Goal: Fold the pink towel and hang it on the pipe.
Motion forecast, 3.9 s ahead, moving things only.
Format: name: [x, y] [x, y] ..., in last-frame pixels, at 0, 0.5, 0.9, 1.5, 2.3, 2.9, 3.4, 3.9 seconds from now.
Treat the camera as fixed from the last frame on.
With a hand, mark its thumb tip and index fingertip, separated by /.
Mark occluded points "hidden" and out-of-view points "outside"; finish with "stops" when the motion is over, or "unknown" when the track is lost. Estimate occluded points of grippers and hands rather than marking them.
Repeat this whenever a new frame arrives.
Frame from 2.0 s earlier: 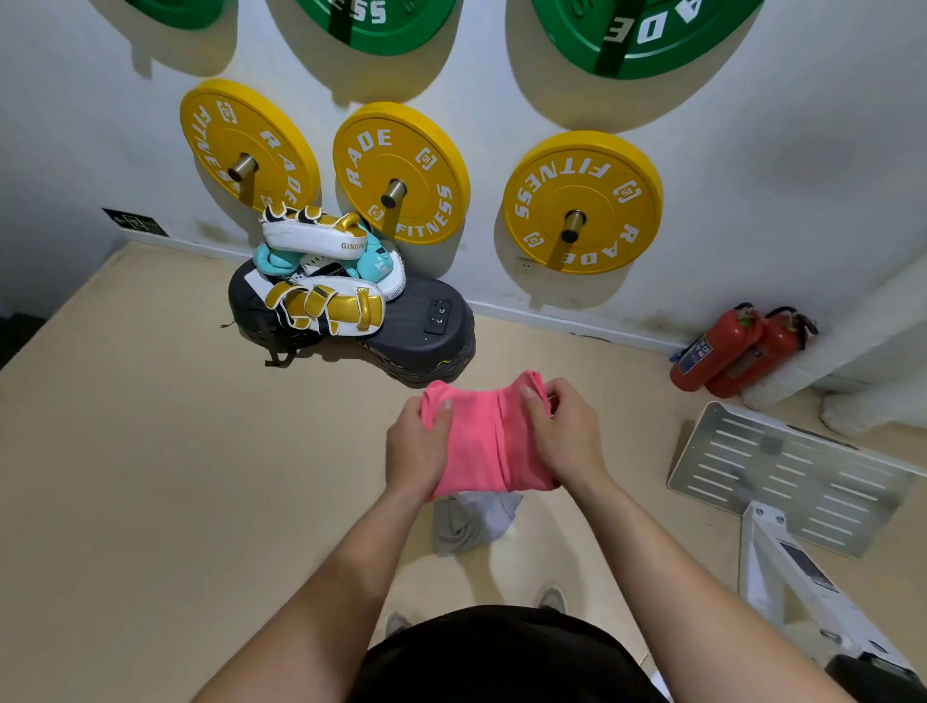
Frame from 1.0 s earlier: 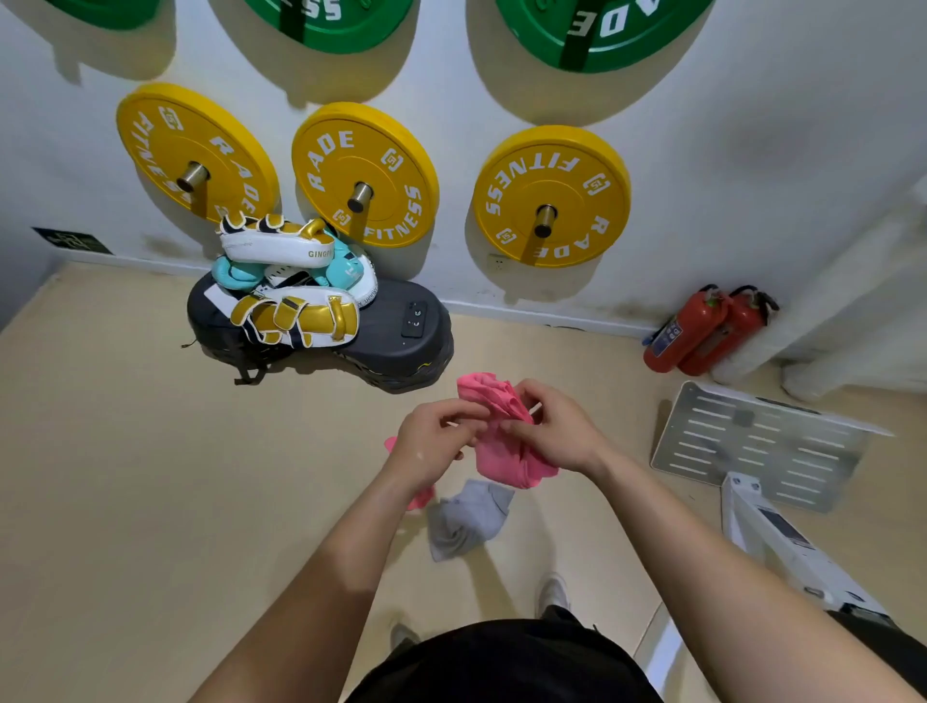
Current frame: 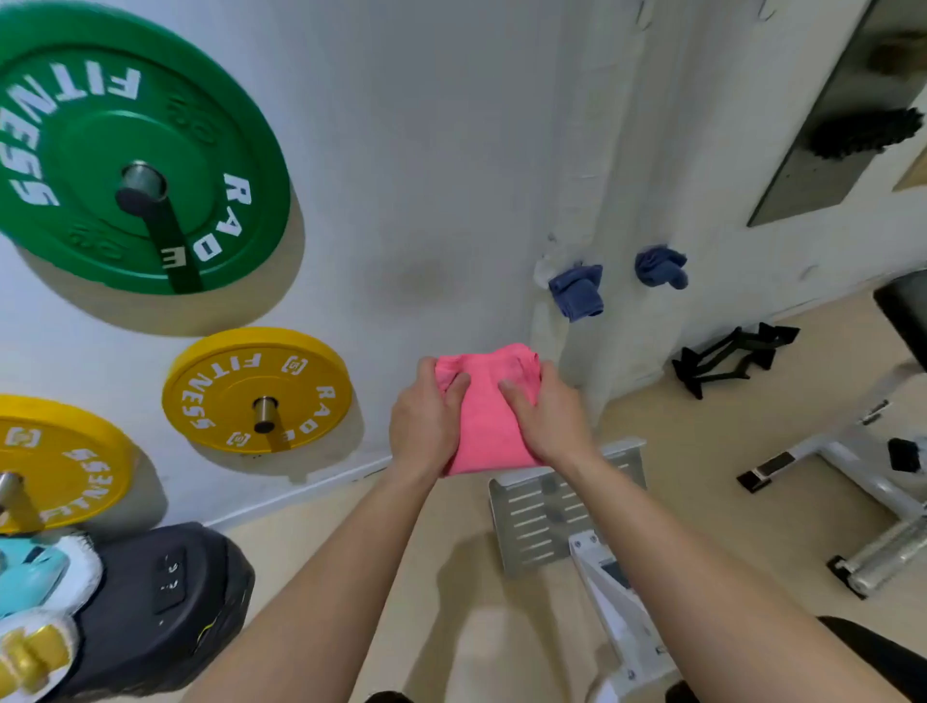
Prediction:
pink towel: [488, 409] [592, 109] outside [653, 27] [663, 15] [666, 11] outside [618, 24]
left hand: [462, 368]/[444, 371] [563, 116]/[549, 106] outside [619, 40]/[609, 44] [646, 33]/[638, 10] [647, 29]/[641, 6] [623, 22]/outside [397, 288]/[380, 272]
right hand: [507, 375]/[527, 373] [625, 85]/[631, 102] outside [659, 55]/[653, 55] [647, 52]/[650, 41] [646, 46]/[652, 30] [671, 19]/outside [420, 271]/[417, 258]

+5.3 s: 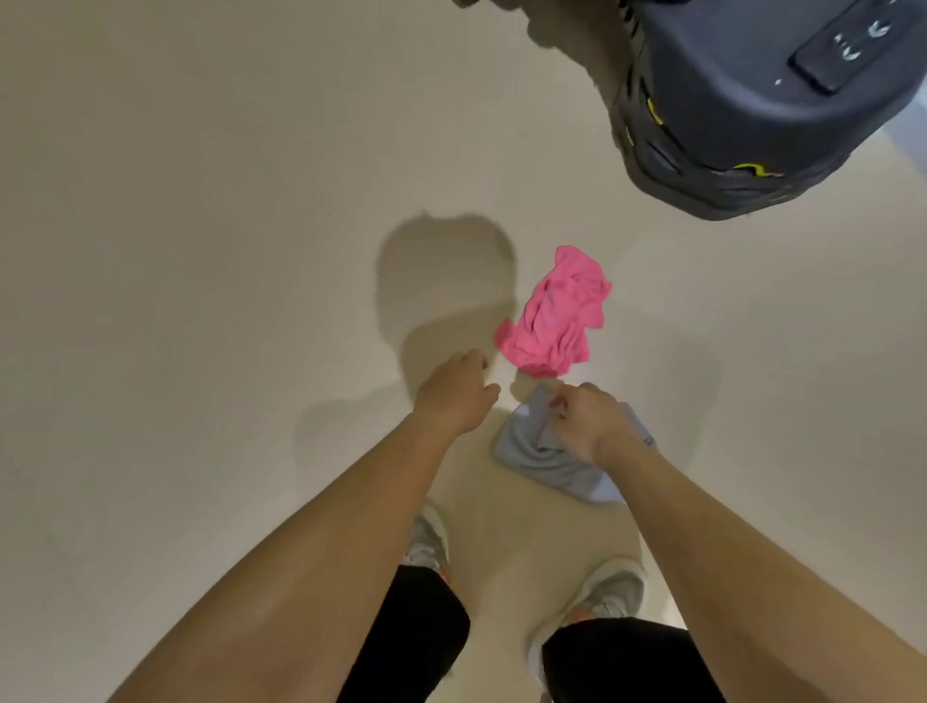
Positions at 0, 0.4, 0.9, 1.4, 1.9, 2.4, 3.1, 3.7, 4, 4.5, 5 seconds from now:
pink towel: [558, 313] [564, 309] [578, 303] hidden hidden hidden hidden hidden hidden hidden hidden
left hand: [493, 386]/[480, 364] [524, 347]/[523, 334] [557, 367]/[552, 364] unknown
right hand: [562, 415]/[553, 407] [554, 365]/[549, 339] [581, 406]/[570, 343] unknown

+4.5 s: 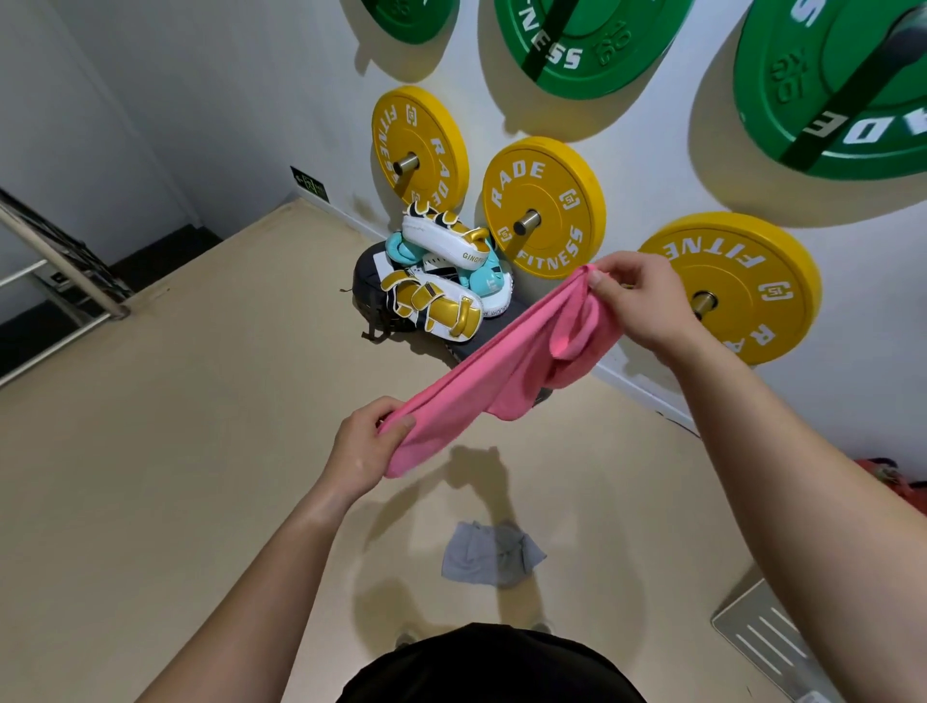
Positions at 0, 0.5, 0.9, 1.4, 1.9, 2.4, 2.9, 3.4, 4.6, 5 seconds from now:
pink towel: [507, 368] [516, 442] [473, 495] [509, 483] [487, 494] [494, 498] [487, 456] [504, 441] [473, 439] [466, 401]
left hand: [408, 417]/[413, 425] [413, 416]/[410, 422] [475, 441]/[474, 445] [476, 459]/[492, 449] [487, 444]/[495, 442] [483, 449]/[484, 446] [462, 452]/[457, 452] [392, 475]/[393, 470] [373, 408]/[378, 420] [377, 365]/[379, 373]
right hand: [589, 274]/[582, 279] [592, 378]/[591, 376] [495, 441]/[496, 440] [508, 444]/[494, 440] [502, 447]/[494, 444] [496, 453]/[493, 452] [508, 383]/[504, 387] [580, 367]/[576, 373] [576, 386]/[573, 393] [580, 375]/[569, 379]

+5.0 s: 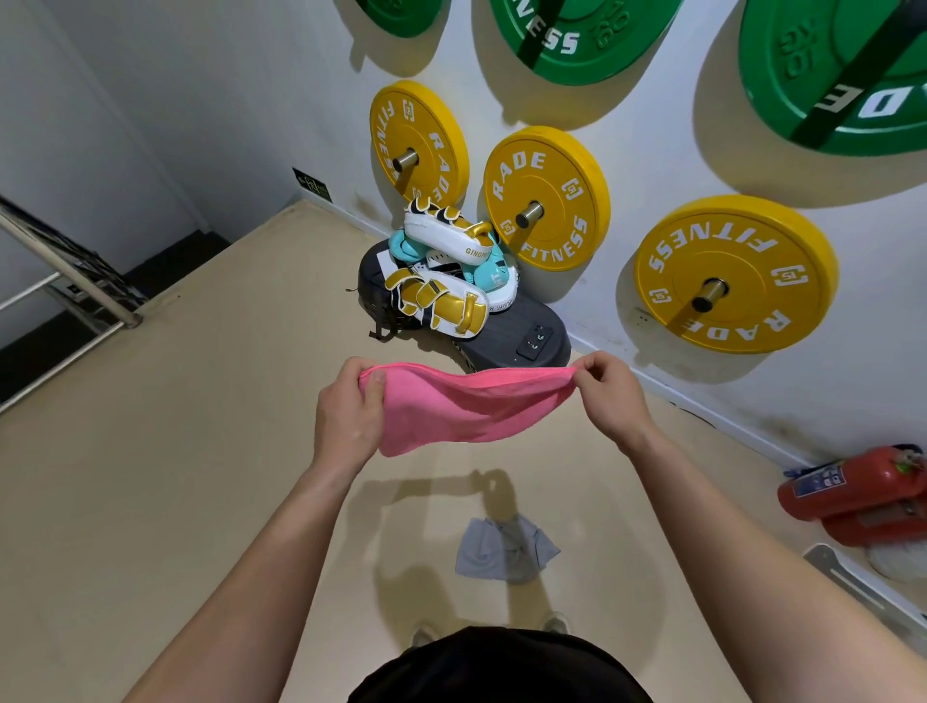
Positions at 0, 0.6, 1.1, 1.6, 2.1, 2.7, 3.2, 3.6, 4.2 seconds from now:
pink towel: [466, 404] [492, 423] [491, 462] [499, 463] [490, 467] [496, 426] [493, 430] [510, 430] [502, 400]
left hand: [374, 371]/[377, 379] [389, 391]/[386, 398] [486, 432]/[492, 432] [498, 453]/[496, 451] [475, 446]/[476, 426] [469, 409]/[459, 395] [507, 397]/[502, 357] [498, 430]/[494, 407] [423, 419]/[418, 417]
right hand: [583, 374]/[571, 378] [599, 357]/[590, 361] [514, 443]/[506, 444] [510, 450]/[500, 449] [508, 442]/[508, 441] [552, 401]/[554, 398] [501, 415]/[502, 391] [475, 381]/[483, 384] [603, 333]/[611, 349]

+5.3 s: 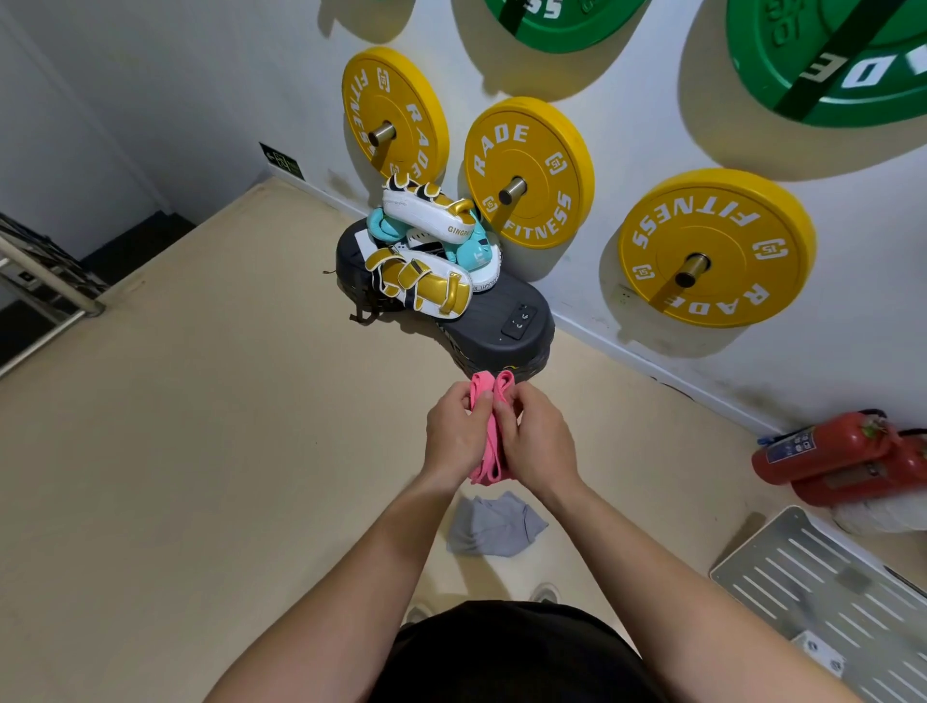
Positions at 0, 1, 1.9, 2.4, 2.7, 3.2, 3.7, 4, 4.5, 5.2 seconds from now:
pink towel: [491, 426] [478, 430] [785, 475] outside outside outside hidden hidden hidden hidden
left hand: [486, 387]/[486, 403] [451, 449]/[429, 389] [767, 426]/[745, 433] outside outside unknown
right hand: [502, 394]/[508, 414] [485, 425]/[493, 411] [876, 451]/[883, 466] outside outside unknown

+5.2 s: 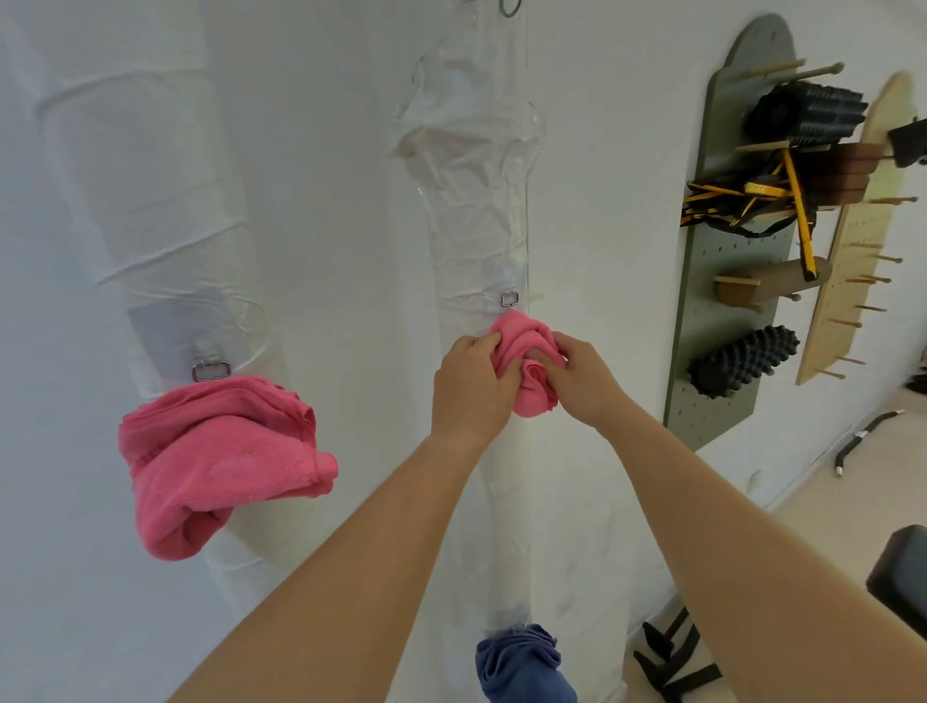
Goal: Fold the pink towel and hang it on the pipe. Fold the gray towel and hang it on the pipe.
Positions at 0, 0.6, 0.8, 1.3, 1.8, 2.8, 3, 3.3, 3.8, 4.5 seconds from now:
left hand: [516, 352]/[505, 353] [496, 340]/[487, 322] [482, 338]/[466, 312] outside unknown
right hand: [536, 357]/[529, 363] [551, 318]/[567, 283] [546, 334]/[554, 281] [115, 517]/[180, 391] unknown

